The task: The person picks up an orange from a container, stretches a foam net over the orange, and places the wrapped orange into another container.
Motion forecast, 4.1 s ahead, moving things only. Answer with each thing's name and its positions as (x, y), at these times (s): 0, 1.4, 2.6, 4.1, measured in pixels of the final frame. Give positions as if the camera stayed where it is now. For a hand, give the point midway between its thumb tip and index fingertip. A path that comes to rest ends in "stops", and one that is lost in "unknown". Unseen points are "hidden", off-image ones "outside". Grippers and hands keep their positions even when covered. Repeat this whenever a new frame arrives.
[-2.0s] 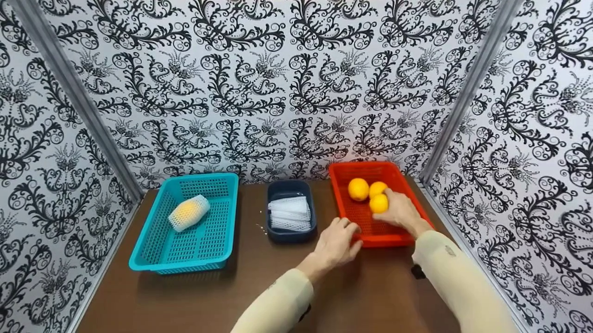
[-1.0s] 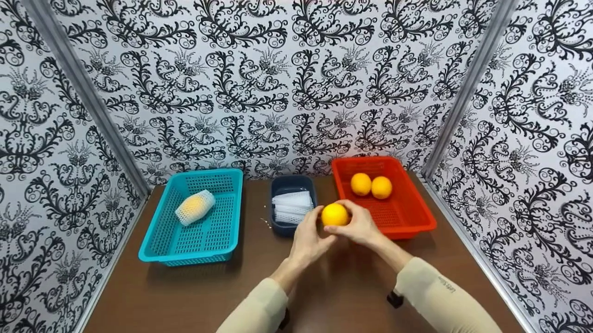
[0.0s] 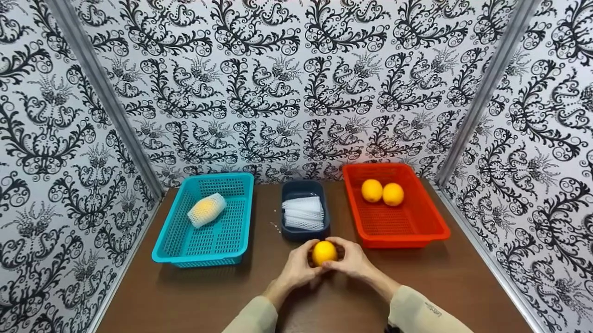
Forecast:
left hand: (325, 257) (304, 218) (301, 210) (292, 201)

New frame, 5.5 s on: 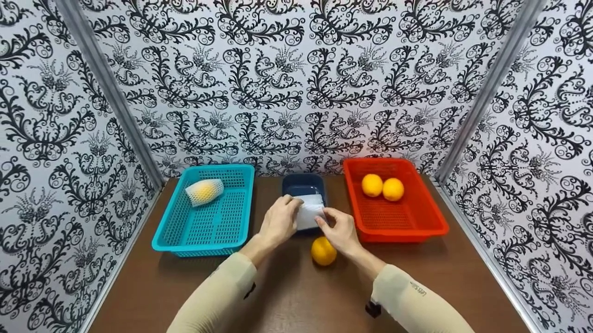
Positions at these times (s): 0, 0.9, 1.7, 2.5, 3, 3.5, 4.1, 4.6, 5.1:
white foam net: (309, 214) (314, 230) (323, 224) (323, 231) (324, 238) (324, 243) (323, 245) (327, 247) (322, 244)
left hand: (301, 210) (314, 207) (319, 211) (318, 222) (314, 232) (314, 238) stops
right hand: (318, 218) (327, 215) (329, 214) (329, 220) (333, 230) (335, 234) stops

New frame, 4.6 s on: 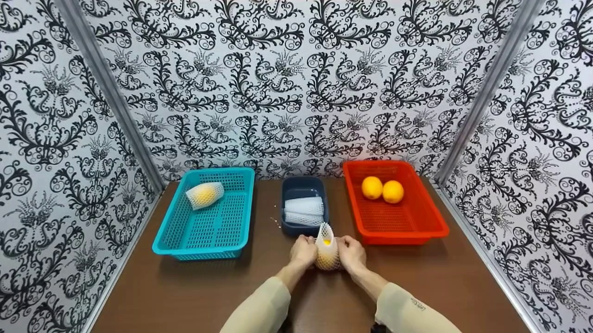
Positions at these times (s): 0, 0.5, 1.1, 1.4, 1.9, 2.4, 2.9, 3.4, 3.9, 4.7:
orange: (327, 255) (323, 253) (321, 249) (319, 245) (318, 241) (316, 239) (317, 237) (319, 234) (319, 227) (315, 227)
white foam net: (327, 250) (322, 246) (320, 245) (319, 243) (318, 242) (316, 241) (317, 239) (320, 237) (320, 230) (317, 230)
left hand: (313, 242) (313, 244) (314, 241) (315, 240) (315, 243) (314, 241) (315, 242) (309, 228) (316, 229) (310, 226)
right hand: (338, 243) (336, 240) (334, 235) (333, 232) (332, 235) (335, 230) (319, 238) (324, 235) (326, 227) (324, 228)

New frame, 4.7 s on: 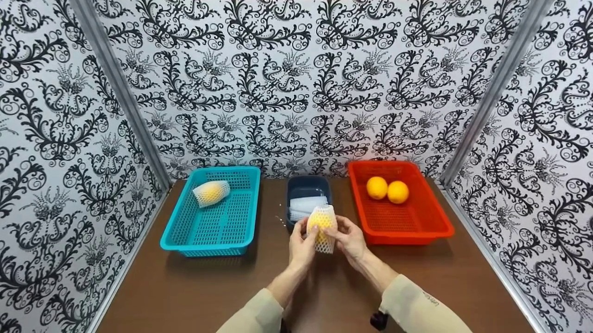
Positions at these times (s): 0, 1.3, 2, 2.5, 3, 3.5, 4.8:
orange: (321, 225) (316, 225) (287, 217) (242, 200) (216, 196) (215, 205) (215, 212)
white foam net: (322, 228) (316, 228) (288, 219) (244, 199) (218, 195) (216, 206) (216, 213)
left hand: (315, 224) (312, 225) (288, 215) (245, 200) (218, 197) (216, 208) (211, 211)
right hand: (329, 226) (324, 229) (302, 229) (275, 244) (256, 250) (247, 249) (251, 246)

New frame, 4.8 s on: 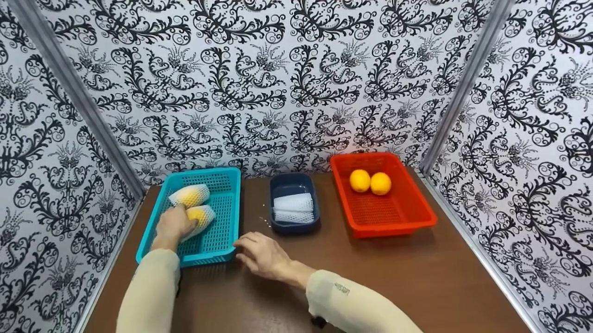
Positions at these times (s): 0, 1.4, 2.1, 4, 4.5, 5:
left hand: (191, 218) (272, 207) (328, 224) (365, 231) stops
right hand: (237, 253) (332, 201) (377, 190) unknown

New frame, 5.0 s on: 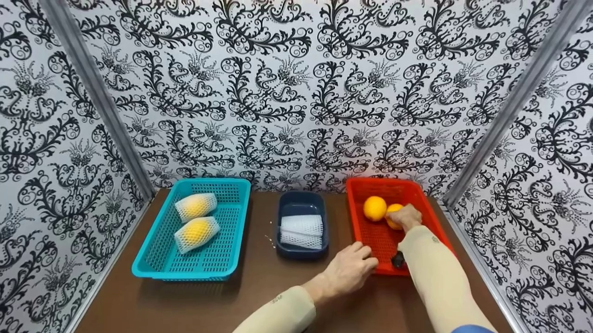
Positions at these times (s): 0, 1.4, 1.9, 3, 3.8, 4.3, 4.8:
orange: (396, 216) (352, 217) (324, 249) (312, 281) stops
left hand: (377, 270) (334, 234) (322, 249) (311, 282) (299, 245) (297, 233) (297, 229)
right hand: (396, 219) (353, 216) (323, 251) (311, 283) stops

